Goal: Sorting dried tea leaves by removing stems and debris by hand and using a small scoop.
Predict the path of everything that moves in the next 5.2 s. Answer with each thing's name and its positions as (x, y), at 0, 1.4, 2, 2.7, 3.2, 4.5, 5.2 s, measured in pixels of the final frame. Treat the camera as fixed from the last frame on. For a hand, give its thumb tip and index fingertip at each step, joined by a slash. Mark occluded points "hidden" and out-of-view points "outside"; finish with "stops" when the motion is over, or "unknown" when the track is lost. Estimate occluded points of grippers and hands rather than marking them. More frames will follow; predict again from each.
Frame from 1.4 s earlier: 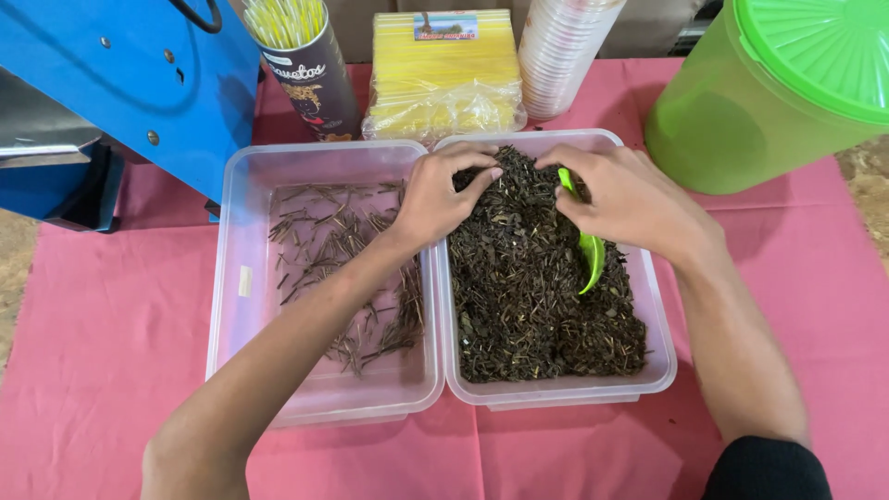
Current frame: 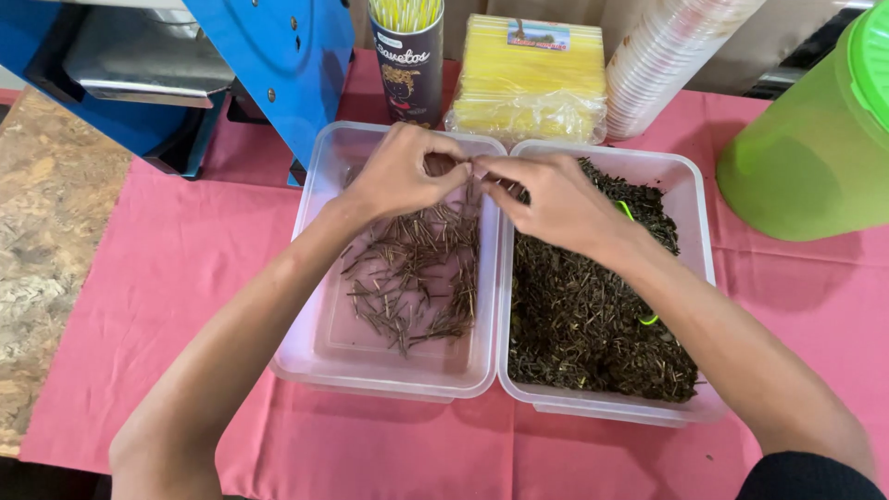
small green plastic scoop: (639, 264) (671, 250) (553, 302) (639, 233) (721, 244) (719, 273) (669, 296)
left hand: (475, 170)/(479, 171) (595, 139)/(579, 186) (587, 164)/(566, 198) (595, 174)/(560, 207) (582, 182)/(589, 176) (584, 205)/(593, 201) (587, 189)/(599, 183)
right hand: (488, 190)/(470, 174) (673, 231)/(676, 231) (572, 298)/(553, 293) (660, 225)/(655, 232) (754, 235)/(746, 234) (726, 259)/(731, 262) (669, 299)/(674, 312)

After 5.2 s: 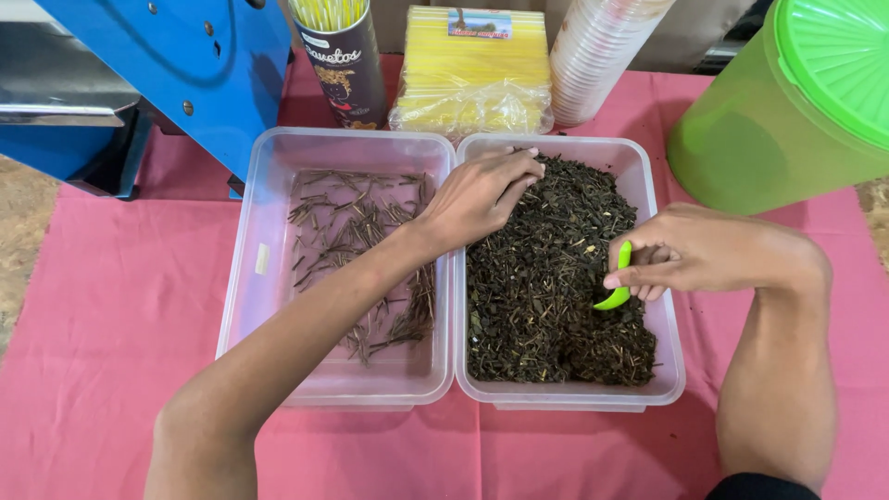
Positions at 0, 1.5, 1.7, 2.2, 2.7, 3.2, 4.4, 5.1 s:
small green plastic scoop: (621, 282) (608, 280) (591, 276) (592, 234) (583, 166) (622, 156) (607, 188) (600, 184)
right hand: (611, 289)/(620, 300) (611, 294)/(616, 289) (585, 301)/(584, 282) (604, 249)/(599, 227) (615, 185)/(594, 168) (656, 165)/(649, 143) (597, 177)/(597, 185) (616, 162)/(617, 189)

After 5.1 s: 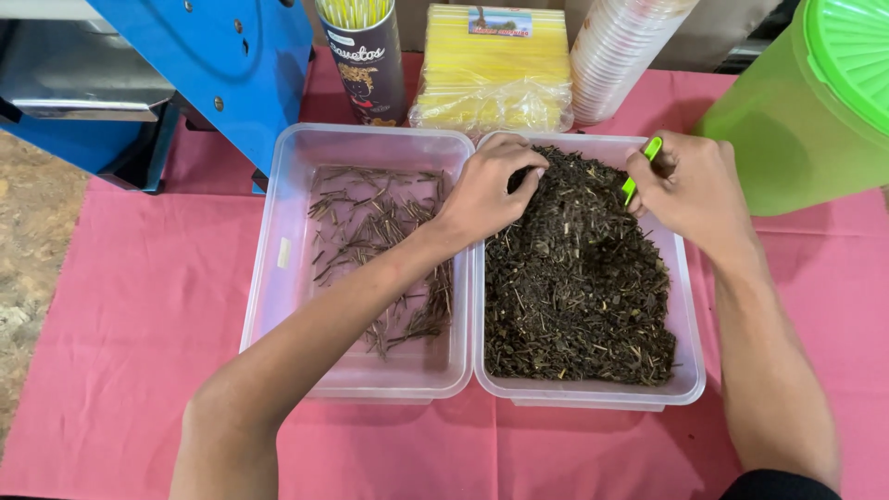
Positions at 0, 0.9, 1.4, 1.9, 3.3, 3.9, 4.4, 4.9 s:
small green plastic scoop: (635, 181) (641, 154) (643, 170) (636, 136) stops
left hand: (538, 174)/(550, 167) (538, 180)/(552, 175) (539, 160)/(550, 153) (516, 132)/(523, 126) (501, 117)/(511, 118) (512, 123)/(521, 122) (511, 130)/(521, 132) (512, 135)/(523, 138)
right hand: (641, 160)/(642, 187) (662, 123)/(679, 136) (641, 147)/(653, 154) (643, 160)/(641, 127) (544, 210)/(538, 205) (547, 190)/(513, 157) (563, 189)/(546, 168) (544, 209)/(535, 204)

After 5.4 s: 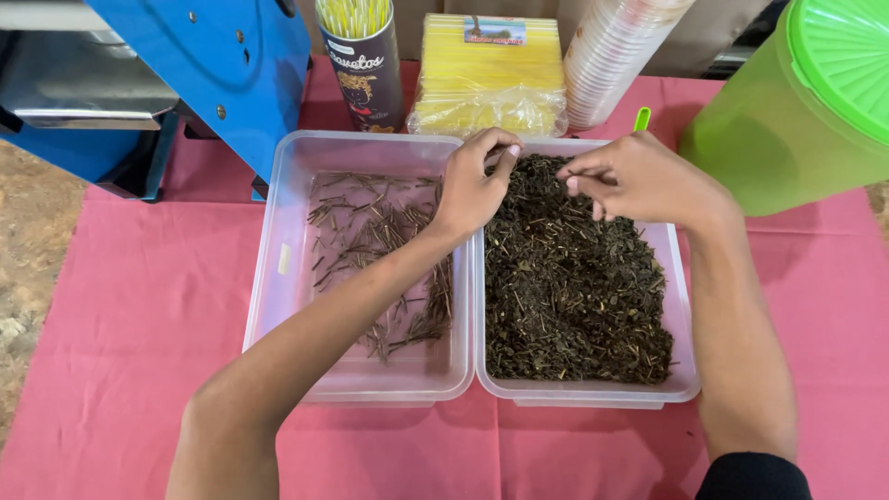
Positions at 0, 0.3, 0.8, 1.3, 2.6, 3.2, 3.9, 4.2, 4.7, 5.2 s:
left hand: (512, 147)/(522, 149) (513, 147)/(522, 147) (540, 189)/(549, 189) (541, 195)/(551, 188) (538, 189)/(545, 185) stops
right hand: (579, 189)/(559, 188) (535, 220)/(530, 203) (568, 200)/(560, 202) (576, 219)/(576, 196) (568, 209)/(562, 196) (568, 187)/(562, 180) (582, 179)/(565, 165) (582, 179)/(566, 168) (582, 172)/(569, 162) (596, 169)/(577, 158)

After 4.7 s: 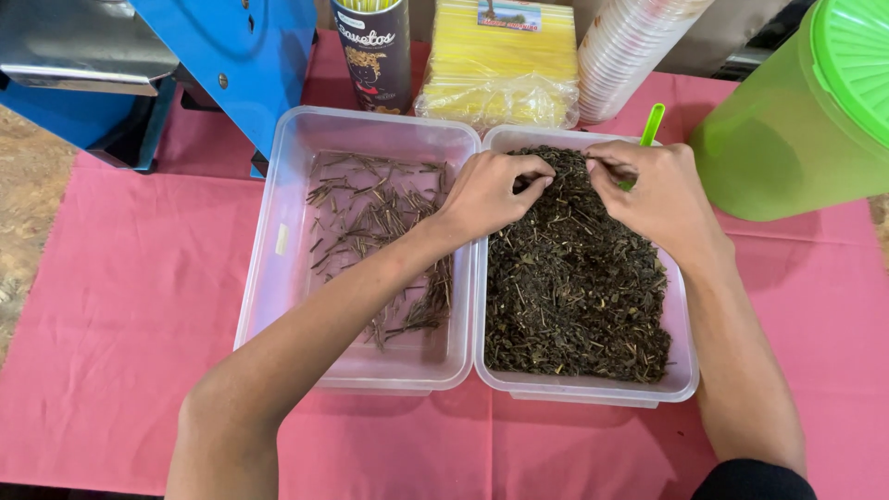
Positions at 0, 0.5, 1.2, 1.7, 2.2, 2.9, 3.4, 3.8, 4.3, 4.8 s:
right hand: (595, 167)/(582, 156) (609, 164)/(590, 152) (607, 167)/(586, 147) (616, 170)/(589, 171) (579, 176)/(569, 162) (586, 178)/(570, 183) (573, 181)/(561, 171) (614, 221)/(592, 216) (593, 233)/(583, 202) (597, 200)/(591, 190)

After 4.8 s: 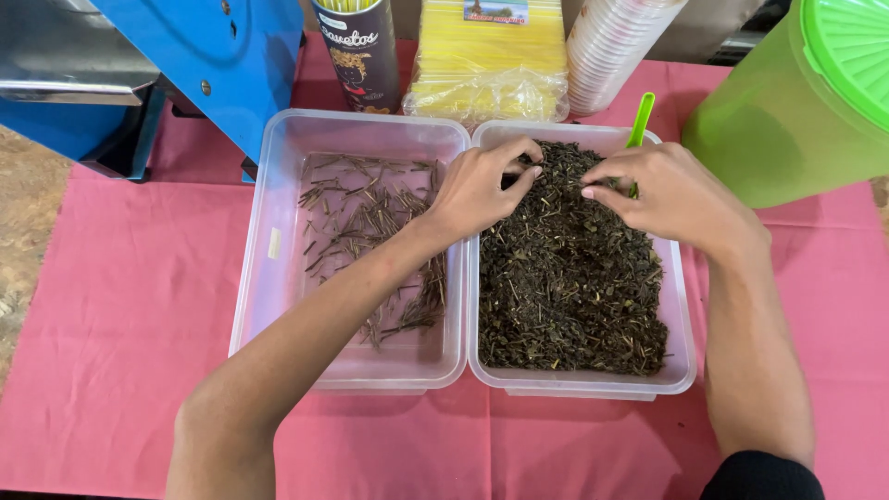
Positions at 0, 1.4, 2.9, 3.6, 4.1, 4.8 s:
small brown tea stem: hidden hidden hidden hidden (581, 223) (587, 191)
left hand: (538, 171)/(541, 161) (538, 174)/(552, 167) (538, 177)/(551, 172) stops
right hand: (584, 194)/(579, 183) (576, 198)/(575, 190) (589, 211)/(583, 208) (595, 229)/(581, 216) (581, 233)/(581, 228) (600, 206)/(582, 194)

